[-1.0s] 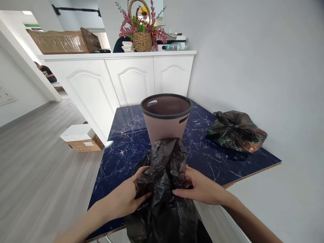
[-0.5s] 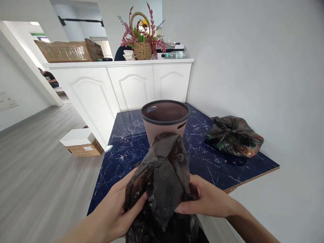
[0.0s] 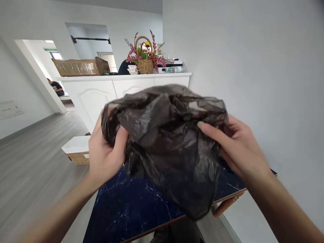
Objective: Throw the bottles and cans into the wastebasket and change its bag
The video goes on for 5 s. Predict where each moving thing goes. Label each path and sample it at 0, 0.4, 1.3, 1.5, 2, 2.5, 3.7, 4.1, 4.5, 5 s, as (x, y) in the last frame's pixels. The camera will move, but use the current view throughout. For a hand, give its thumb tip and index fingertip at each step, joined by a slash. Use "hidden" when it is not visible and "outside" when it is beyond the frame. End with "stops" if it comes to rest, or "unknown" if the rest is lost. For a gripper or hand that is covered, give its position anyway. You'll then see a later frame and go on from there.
empty black bin liner: (170, 142) (176, 101) (159, 127) (158, 127) (162, 124) (163, 119) (164, 128) (164, 131) (163, 133) (183, 117)
mauve wastebasket: (163, 148) (163, 148) (163, 148) (163, 148) (163, 148) (163, 148) (163, 148) (163, 148) (163, 150) (182, 131)
left hand: (125, 117)/(132, 107) (149, 110)/(155, 102) (137, 114)/(142, 115) (138, 114)/(144, 111) (144, 108)/(144, 111) (142, 115)/(139, 120) (144, 147)/(141, 151) (143, 153)/(140, 152) (161, 149)/(148, 127) (157, 155)/(153, 144)
right hand: (199, 125)/(197, 117) (188, 101)/(188, 93) (162, 127)/(165, 127) (164, 133)/(166, 133) (168, 108)/(181, 111) (184, 120)/(184, 121) (190, 140)/(190, 142) (191, 140)/(188, 140) (170, 139)/(175, 134) (179, 117)/(189, 118)

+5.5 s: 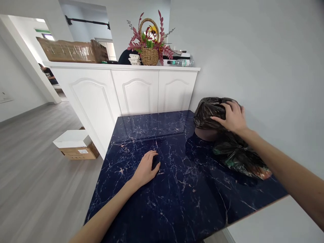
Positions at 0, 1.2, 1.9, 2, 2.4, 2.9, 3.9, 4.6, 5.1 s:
left hand: (159, 163)/(159, 155) (165, 160)/(164, 149) stops
right hand: (212, 114)/(221, 105) (178, 147)/(175, 142) stops

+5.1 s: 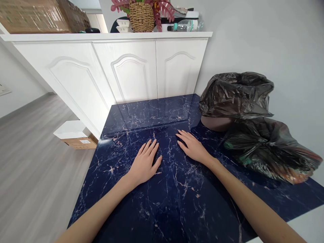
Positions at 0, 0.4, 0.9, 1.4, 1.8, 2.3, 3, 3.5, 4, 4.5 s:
filled black trash bag: (270, 148) (270, 148) (270, 148) (270, 148) (270, 148) (270, 148) (270, 148) (264, 148) (265, 150) (235, 161)

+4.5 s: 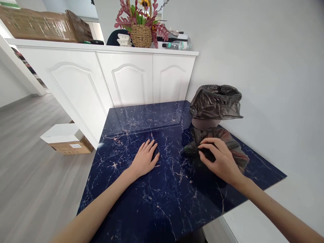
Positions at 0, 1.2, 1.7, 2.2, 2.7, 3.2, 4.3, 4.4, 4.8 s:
filled black trash bag: (217, 148) (165, 147) (172, 145) (174, 149) (175, 150) (182, 157) (193, 168) (194, 168) (194, 172)
left hand: (159, 154)/(159, 145) (141, 144)/(143, 141) (136, 142)/(135, 139) (150, 148)/(154, 144) (137, 134)/(139, 135) (125, 139)/(130, 134) (164, 164)/(170, 165) (165, 162)/(169, 164) (178, 162)/(180, 166)
right hand: (202, 151)/(199, 148) (169, 146)/(169, 145) (197, 132)/(191, 131) (204, 135)/(200, 135) (216, 133)/(207, 136) (242, 183)/(249, 189) (285, 193)/(287, 203) (284, 191)/(286, 199) (214, 206)/(205, 180)

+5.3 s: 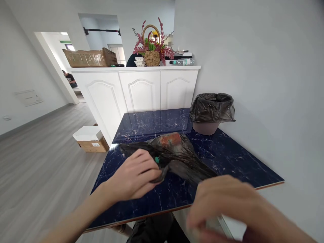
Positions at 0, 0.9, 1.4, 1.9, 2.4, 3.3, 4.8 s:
filled black trash bag: (173, 157) (168, 178) (162, 157) (164, 155) (168, 166) (168, 166) (166, 159)
clear bottle with teal cap: hidden (169, 156) (167, 154) (165, 152) (164, 156) (110, 124) (120, 129)
left hand: (157, 177)/(161, 183) (152, 157)/(151, 148) (155, 147)/(148, 133) (152, 152)/(152, 154) (157, 164)/(155, 156) (105, 111)/(95, 118) (143, 153)/(149, 147)
right hand: (191, 230)/(188, 238) (187, 150)/(189, 147) (189, 149)/(189, 142) (191, 145)/(191, 142) (189, 134)/(189, 134) (188, 137)/(188, 136) (188, 138)/(187, 137)

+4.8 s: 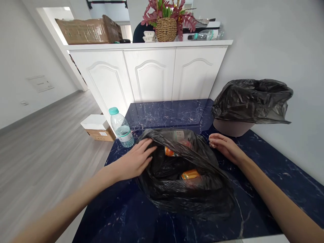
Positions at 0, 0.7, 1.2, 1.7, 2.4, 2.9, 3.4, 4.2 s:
filled black trash bag: (185, 173) (177, 166) stops
clear bottle with teal cap: hidden (165, 136) (160, 129) (89, 142) (108, 138) (107, 135) stops
orange soda can: (172, 151) (172, 151) (172, 151) (172, 151) (172, 151) (172, 151) (177, 159) (99, 167)
left hand: (152, 158)/(159, 149) (158, 139)/(155, 133) (155, 117)/(157, 109) (67, 123)/(65, 118) (101, 122)/(100, 122) (126, 150)/(130, 145) (175, 170)/(173, 149) (101, 169)/(86, 143)

